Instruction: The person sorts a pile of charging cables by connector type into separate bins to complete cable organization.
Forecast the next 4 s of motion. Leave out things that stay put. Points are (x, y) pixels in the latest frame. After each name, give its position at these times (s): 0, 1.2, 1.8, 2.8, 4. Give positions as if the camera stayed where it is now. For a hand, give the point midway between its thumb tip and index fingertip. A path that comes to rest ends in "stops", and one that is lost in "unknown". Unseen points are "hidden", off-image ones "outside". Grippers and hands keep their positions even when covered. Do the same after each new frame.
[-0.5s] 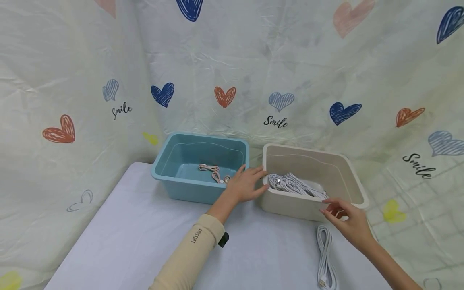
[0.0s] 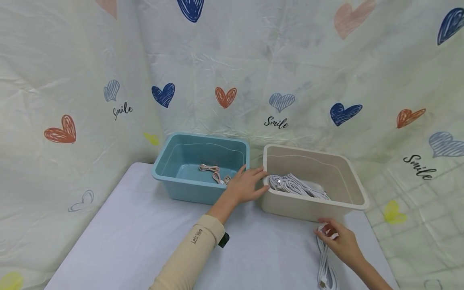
coiled white charging cable: (325, 259) (326, 256) (323, 253) (329, 222) (340, 173)
right hand: (324, 228) (328, 241) (317, 237) (317, 206) (330, 160)

